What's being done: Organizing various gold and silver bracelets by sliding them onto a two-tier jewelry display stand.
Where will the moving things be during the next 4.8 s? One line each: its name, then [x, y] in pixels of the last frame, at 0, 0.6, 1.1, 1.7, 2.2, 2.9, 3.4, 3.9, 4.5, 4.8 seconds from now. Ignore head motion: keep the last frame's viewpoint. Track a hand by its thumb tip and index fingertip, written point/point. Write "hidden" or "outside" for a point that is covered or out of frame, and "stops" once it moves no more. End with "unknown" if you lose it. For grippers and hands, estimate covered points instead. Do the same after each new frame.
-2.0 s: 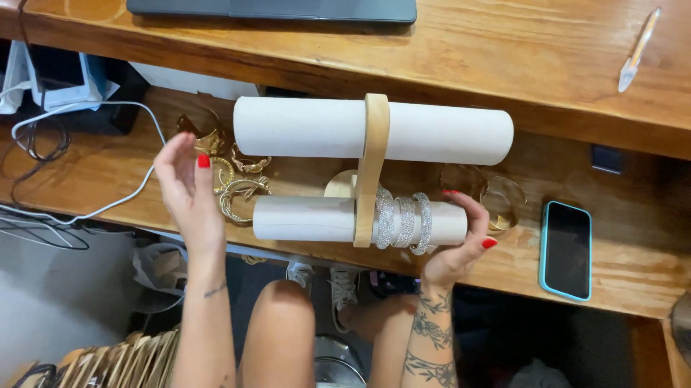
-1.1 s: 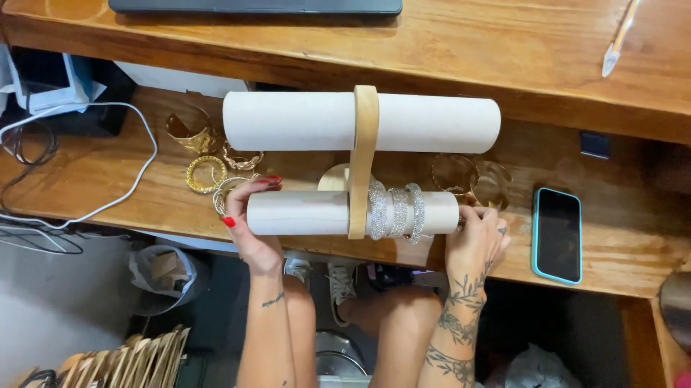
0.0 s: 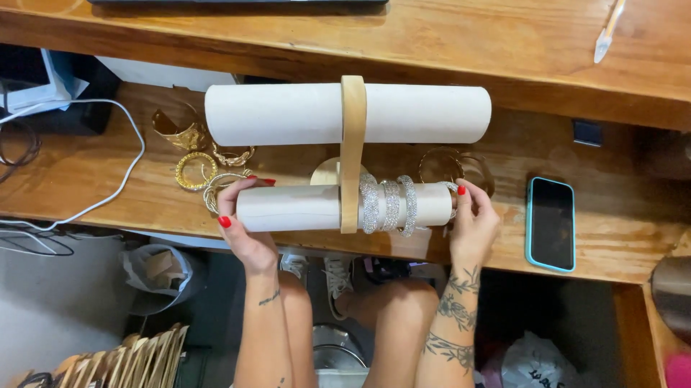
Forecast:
smooth gold cuff bracelet: [473, 172] [473, 172] [473, 172] [473, 172] [467, 165] [502, 142] [390, 119] stops
textured gold cuff bracelet: [441, 167] [441, 167] [441, 167] [441, 167] [441, 167] [441, 167] [441, 167] [441, 167] [474, 155] [487, 119]
left hand: [217, 219]/[250, 180] [219, 215]/[251, 179] [219, 214]/[251, 180] [219, 214]/[250, 180] [220, 215]/[250, 181] [229, 219]/[251, 180] stops
right hand: [461, 187]/[459, 180] [461, 187]/[459, 179] [454, 183]/[457, 177] [447, 195]/[443, 180] [449, 205]/[443, 191] [510, 179]/[509, 175] [406, 153]/[402, 150] [446, 194]/[431, 175] [492, 176]/[488, 174] [499, 155]/[492, 155]

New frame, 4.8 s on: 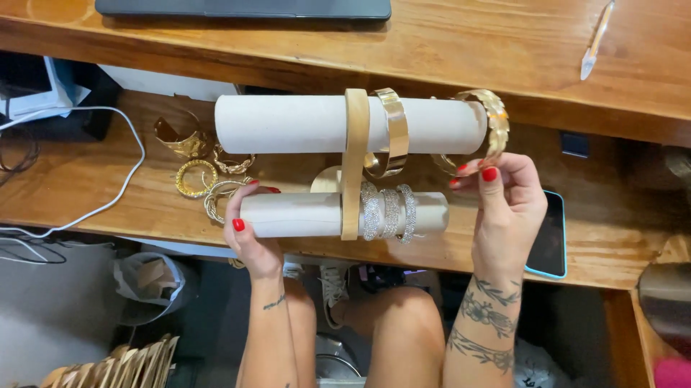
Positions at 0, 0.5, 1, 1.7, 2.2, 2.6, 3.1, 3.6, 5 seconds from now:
textured gold cuff bracelet: [482, 129] [429, 132] stops
silver beaded rhinestone bracelet: hidden hidden hidden [450, 210] [445, 212] [445, 210] [443, 211] [440, 215] [422, 213]
right hand: [491, 163]/[486, 163] [487, 171]/[497, 163] [398, 226]/[420, 198] [472, 211]/[449, 184] [473, 221]/[447, 184] [472, 215]/[436, 177] [469, 205]/[439, 177] [460, 213]/[444, 182] [456, 229]/[429, 182]

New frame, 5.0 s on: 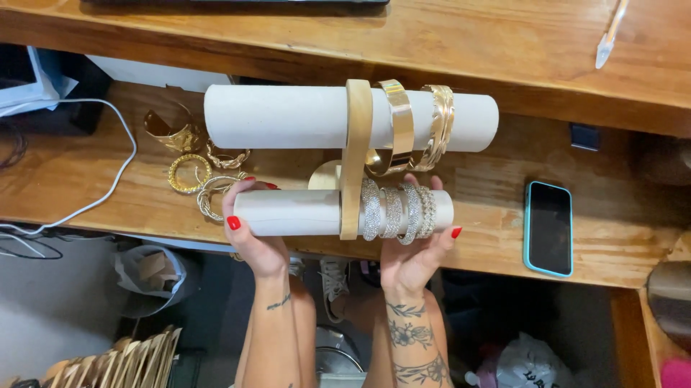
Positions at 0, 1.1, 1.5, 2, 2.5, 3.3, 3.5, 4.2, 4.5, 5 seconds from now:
gold knot bracelet: [216, 197] [192, 199] [238, 241] [264, 223] [290, 222] [323, 216] stops
thin gold bow bracelet: [221, 177] [221, 177] [221, 177] [221, 177] [221, 177] [221, 177] [221, 177] [224, 185] [217, 184] [204, 220]
left hand: [230, 217]/[250, 180] [184, 211]/[179, 205] [230, 247]/[204, 226] [254, 205]/[255, 199] [286, 247]/[293, 202] [193, 221]/[187, 205] [232, 207]/[219, 188] [211, 189]/[219, 185] [208, 181]/[215, 174] [203, 224]/[197, 209]
right hand: [461, 228]/[433, 178] [452, 212]/[444, 176] [447, 214]/[441, 180] [445, 217]/[440, 181] [443, 217]/[439, 181] [450, 216]/[441, 179] stops

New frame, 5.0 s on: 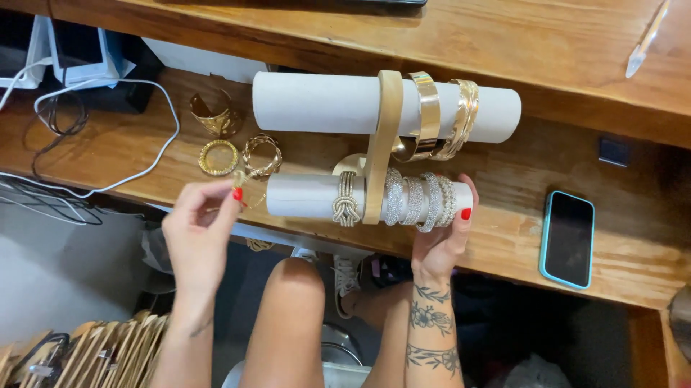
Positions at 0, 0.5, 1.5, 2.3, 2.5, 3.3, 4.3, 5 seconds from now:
thin gold bow bracelet: [240, 191] [285, 194] [320, 201] stops
gold chain-link bracelet: [261, 155] [261, 155] [261, 153] [261, 186] [262, 184] [263, 191] [282, 188] [289, 193]
left hand: [237, 196]/[233, 181] [279, 206]/[279, 199] [265, 176]/[254, 162] [256, 181]/[258, 179] [277, 184]/[263, 171] [291, 201]/[254, 181] [278, 204]/[277, 164] [228, 199]/[253, 154]

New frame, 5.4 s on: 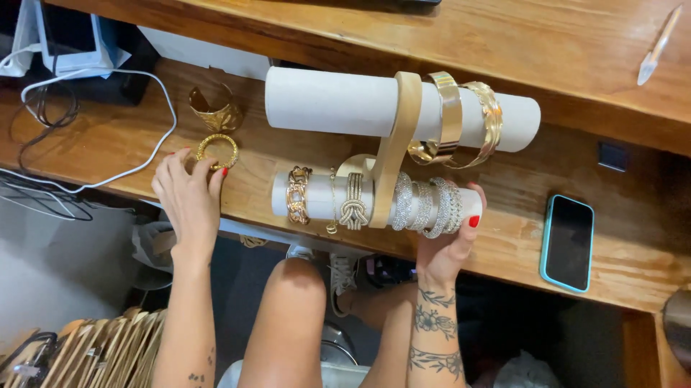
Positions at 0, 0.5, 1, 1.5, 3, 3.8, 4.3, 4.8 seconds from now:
gold beaded bangle: [217, 152] [224, 131] [257, 101] [316, 103] [362, 107] stops
wide hammered gold cuff: [215, 109] [215, 109] [215, 109] [215, 109] [217, 90] [301, 108] stops
left hand: [223, 171]/[212, 164] [205, 138]/[212, 138] [256, 114]/[253, 114] [323, 135]/[307, 67] [179, 93]/[195, 106] [288, 122]/[250, 70] [228, 164]/[248, 144] [264, 205]/[287, 166]

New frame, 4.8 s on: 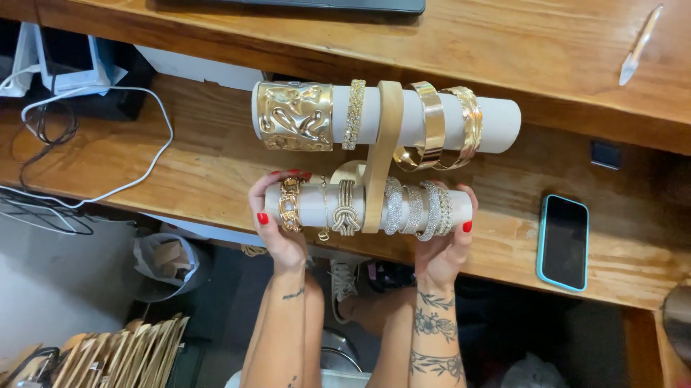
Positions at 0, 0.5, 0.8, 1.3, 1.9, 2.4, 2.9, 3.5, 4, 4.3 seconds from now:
smooth gold cuff bracelet: [426, 125] [426, 125] [426, 125] [426, 125] [426, 125] [426, 125] [426, 125] [421, 126] [531, 173] [508, 196]
textured gold cuff bracelet: [466, 127] [466, 127] [466, 127] [466, 127] [464, 127] [529, 176] [484, 181] stops
silver beaded rhinestone bracelet: [444, 209] [444, 207] [463, 205] [473, 209] [469, 216] [465, 223] stops
left hand: [259, 213]/[281, 174] [269, 204]/[280, 173] [270, 204]/[279, 174] [270, 203]/[279, 174] [269, 202]/[282, 174] [267, 201]/[281, 176] [268, 201]/[281, 174] [268, 202]/[281, 175] [278, 208]/[282, 180] [268, 200]/[281, 174]
right hand: [468, 220]/[460, 187] [444, 225]/[477, 180] [467, 223]/[500, 184] [447, 220]/[480, 191] [435, 164]/[447, 156] [503, 200]/[507, 196] [473, 203]/[475, 194] [413, 162]/[421, 153] [518, 201]/[515, 198] [492, 216]/[489, 210]

